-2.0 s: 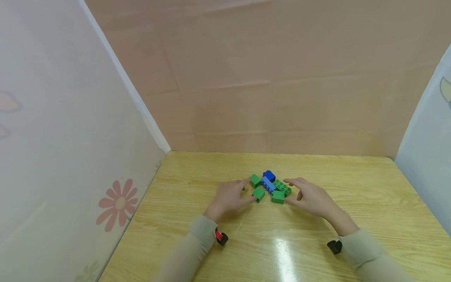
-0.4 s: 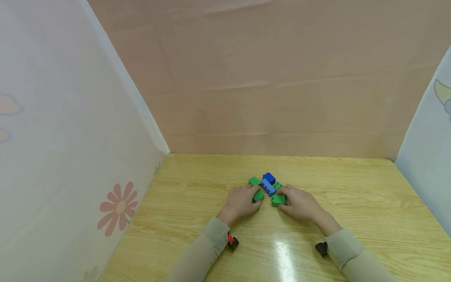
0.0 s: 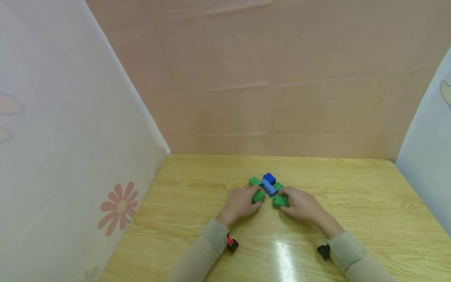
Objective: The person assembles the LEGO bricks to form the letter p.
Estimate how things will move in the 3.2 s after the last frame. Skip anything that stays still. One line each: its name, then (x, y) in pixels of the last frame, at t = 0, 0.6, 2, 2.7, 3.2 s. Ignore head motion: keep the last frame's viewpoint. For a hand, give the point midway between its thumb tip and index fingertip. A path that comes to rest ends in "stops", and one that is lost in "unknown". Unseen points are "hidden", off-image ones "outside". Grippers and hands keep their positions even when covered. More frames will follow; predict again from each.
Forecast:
green square brick: (259, 197) (259, 198) (270, 208) (271, 210) (271, 213)
left hand: (266, 197) (267, 198) (275, 210) stops

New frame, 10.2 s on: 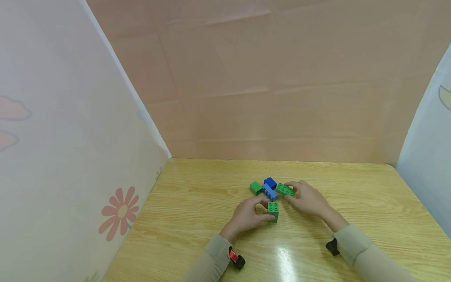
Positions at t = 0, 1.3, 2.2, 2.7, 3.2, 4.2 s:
flat green rectangular brick: (285, 190) (283, 198) (279, 204) stops
right hand: (289, 193) (286, 200) (283, 207) (281, 210) (282, 208) (286, 186)

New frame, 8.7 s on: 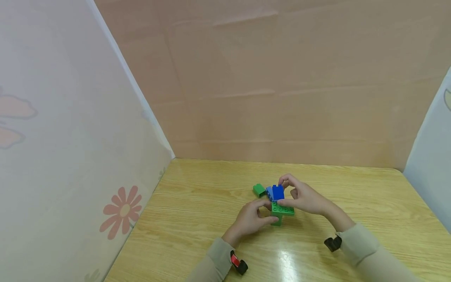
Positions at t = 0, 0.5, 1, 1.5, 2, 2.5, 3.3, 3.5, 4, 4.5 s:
dark blue square brick: (278, 193) (278, 197) (277, 198) (277, 201) stops

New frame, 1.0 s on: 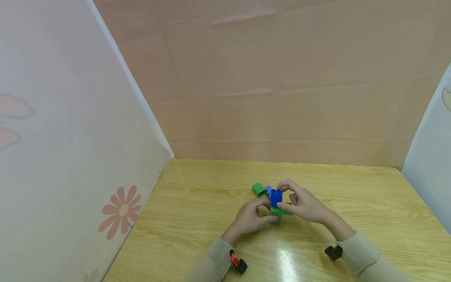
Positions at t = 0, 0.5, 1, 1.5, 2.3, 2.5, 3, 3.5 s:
right hand: (282, 199) (282, 203) (284, 200) (284, 201) (283, 202) (283, 203) (283, 202) (288, 190)

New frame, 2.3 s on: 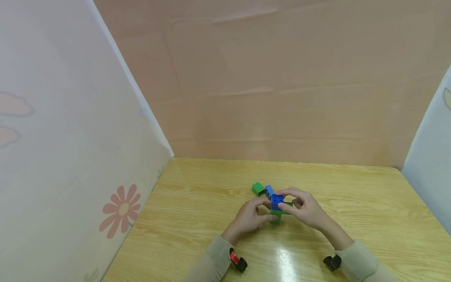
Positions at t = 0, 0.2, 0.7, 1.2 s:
right hand: (283, 202) (283, 203) (283, 202) (289, 190)

